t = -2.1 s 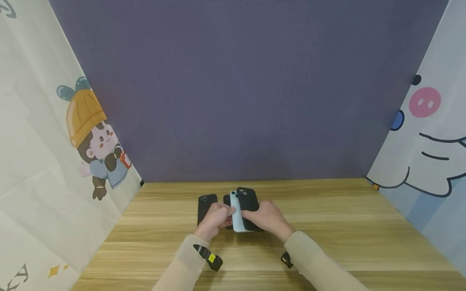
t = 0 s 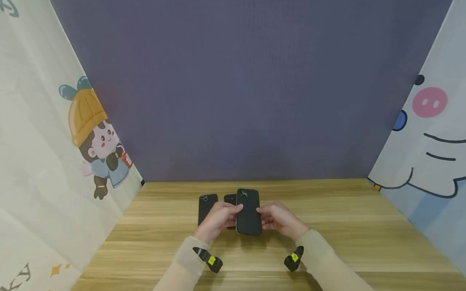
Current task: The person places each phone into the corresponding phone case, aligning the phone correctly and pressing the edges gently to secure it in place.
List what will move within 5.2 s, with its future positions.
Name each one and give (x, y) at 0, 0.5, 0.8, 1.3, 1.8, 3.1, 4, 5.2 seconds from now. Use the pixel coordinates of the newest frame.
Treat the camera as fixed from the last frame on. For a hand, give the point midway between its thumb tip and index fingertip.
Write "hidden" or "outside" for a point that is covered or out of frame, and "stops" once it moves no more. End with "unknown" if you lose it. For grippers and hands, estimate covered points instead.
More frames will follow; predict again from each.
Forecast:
black phone case: (249, 212) (249, 217) (251, 222) (252, 224) (246, 227) (251, 200) (253, 205) (256, 207)
left hand: (246, 211) (246, 214) (248, 218) (250, 220) (245, 221) (237, 212) stops
right hand: (259, 214) (261, 209) (262, 204) (265, 207) (265, 218) (272, 204) (272, 198) (277, 198)

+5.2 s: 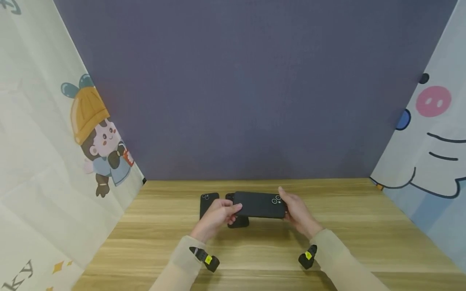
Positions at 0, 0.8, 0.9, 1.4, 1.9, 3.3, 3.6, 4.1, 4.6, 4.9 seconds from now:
black phone case: (259, 205) (258, 207) (257, 208) (257, 208) (256, 201) (260, 208) (261, 209) (263, 210) (267, 212) (267, 212)
left hand: (239, 212) (241, 204) (242, 201) (238, 203) (238, 201) (252, 209) (255, 211) (258, 214) stops
right hand: (280, 196) (275, 200) (275, 200) (275, 200) (277, 198) (273, 207) (275, 208) (273, 209) (278, 209) (286, 205)

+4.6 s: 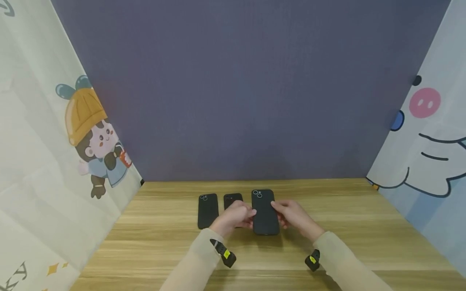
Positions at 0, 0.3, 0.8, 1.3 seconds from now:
black phone case: (264, 212) (263, 212) (263, 213) (260, 221)
right hand: (275, 209) (282, 206) (285, 208) (283, 217)

